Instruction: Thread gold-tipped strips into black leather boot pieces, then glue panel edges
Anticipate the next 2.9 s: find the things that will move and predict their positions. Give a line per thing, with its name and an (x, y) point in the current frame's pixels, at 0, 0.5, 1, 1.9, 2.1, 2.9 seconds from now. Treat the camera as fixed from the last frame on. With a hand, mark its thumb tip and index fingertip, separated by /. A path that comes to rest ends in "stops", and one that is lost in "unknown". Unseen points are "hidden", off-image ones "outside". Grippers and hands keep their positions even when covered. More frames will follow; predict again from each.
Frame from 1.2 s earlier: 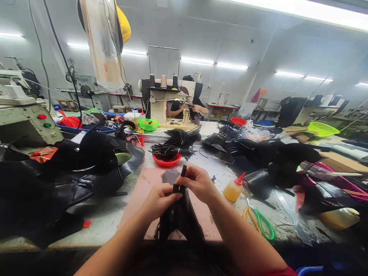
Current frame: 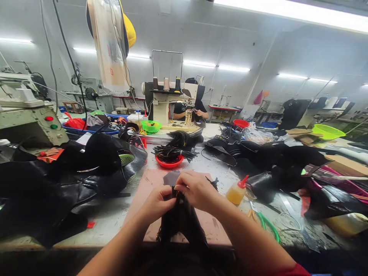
black leather boot piece: (178, 213) (179, 214) (177, 218) (166, 218) (164, 216) (162, 204)
left hand: (183, 202)/(181, 203) (185, 196)/(185, 199) (186, 213)/(188, 216) (173, 188)/(167, 197) (169, 183)/(166, 192) (154, 166)/(153, 175)
right hand: (177, 185)/(179, 190) (176, 187)/(178, 191) (175, 191)/(178, 196) (170, 197)/(163, 198) (167, 198)/(162, 194) (168, 241)/(162, 238)

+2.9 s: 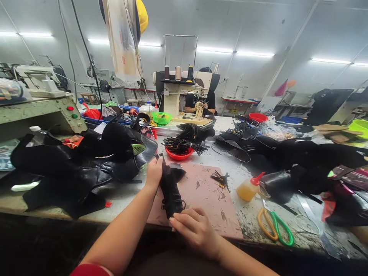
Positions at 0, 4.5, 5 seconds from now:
right hand: (176, 226)/(171, 222) (219, 174)/(209, 169) (220, 191)/(204, 175)

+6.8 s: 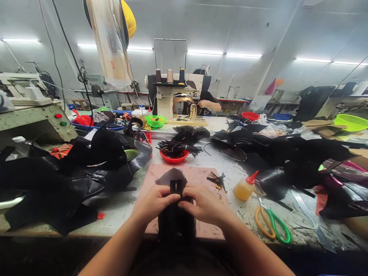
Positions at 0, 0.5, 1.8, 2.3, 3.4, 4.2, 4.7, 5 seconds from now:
black leather boot piece: (176, 213) (179, 211) (184, 207) (186, 210) (187, 213) (185, 212) stops
gold-tipped black strip: hidden hidden (216, 178) (219, 176) (199, 177) (192, 184) (192, 188) (190, 190)
left hand: (181, 196)/(183, 198) (184, 194)/(185, 196) (196, 195)/(197, 197) (198, 196)/(199, 201) (199, 196)/(197, 203) (198, 196)/(194, 202) (196, 198)/(194, 204) (193, 199)/(191, 205)
right hand: (181, 204)/(181, 206) (183, 204)/(182, 203) (218, 183)/(219, 182) (211, 177)/(214, 177) (194, 178)/(196, 176) (192, 192)/(191, 184) (191, 183)/(190, 187) (192, 183)/(192, 189)

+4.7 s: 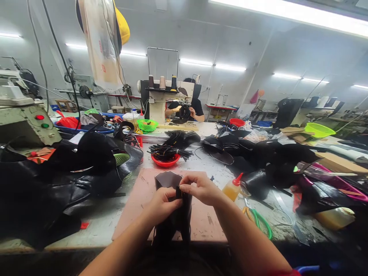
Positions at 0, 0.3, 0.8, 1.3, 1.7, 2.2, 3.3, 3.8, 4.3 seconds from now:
black leather boot piece: (174, 215) (173, 214) (175, 212) (174, 211) (173, 212) (171, 213) (168, 211) (168, 210) (169, 208)
gold-tipped black strip: (182, 191) (180, 193) (183, 191) hidden hidden hidden (181, 203) (182, 206) (182, 208)
left hand: (186, 201)/(184, 207) (182, 202)/(181, 208) (181, 196)/(179, 201) (185, 194)/(180, 202) (182, 203)/(180, 207) unknown
right hand: (181, 186)/(180, 190) (182, 186)/(182, 192) (183, 185)/(185, 192) (183, 183)/(183, 191) (188, 177)/(186, 173) (183, 203)/(175, 212) (179, 200)/(175, 199) (180, 203)/(176, 201) (180, 204)/(175, 202)

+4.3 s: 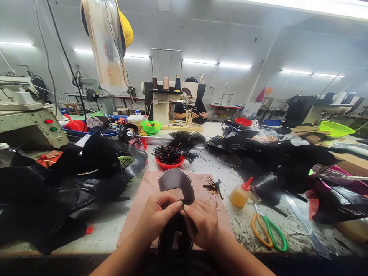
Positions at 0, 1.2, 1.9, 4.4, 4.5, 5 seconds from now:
black leather boot piece: (176, 218) (176, 211) (177, 209) (179, 190) (178, 189) (179, 210)
gold-tipped black strip: (190, 218) (192, 230) (194, 240) (222, 194) (223, 192) (221, 229)
left hand: (182, 202)/(179, 213) (182, 214)/(179, 229) (184, 222)/(183, 232) unknown
right hand: (187, 214)/(182, 211) (190, 224)/(185, 226) (191, 234)/(186, 241) (222, 190)/(219, 190) (223, 189)/(220, 189) (213, 226)/(215, 228)

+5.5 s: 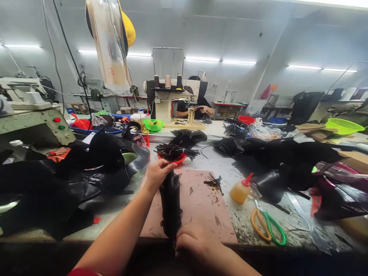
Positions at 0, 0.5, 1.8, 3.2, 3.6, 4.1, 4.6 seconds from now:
black leather boot piece: (171, 203) (168, 207) (171, 197) (163, 215) (158, 204) (158, 201) (158, 209)
left hand: (177, 164)/(168, 171) (158, 169)/(160, 164) (169, 228)/(174, 234) (167, 188)/(163, 194) (165, 198)/(160, 213) (161, 212)/(163, 221) (161, 199)/(160, 215)
right hand: (177, 250)/(177, 254) (171, 253)/(170, 256) (185, 193)/(181, 195) (170, 204)/(161, 204) (171, 214)/(159, 212) (170, 223)/(162, 226) (165, 222)/(162, 229)

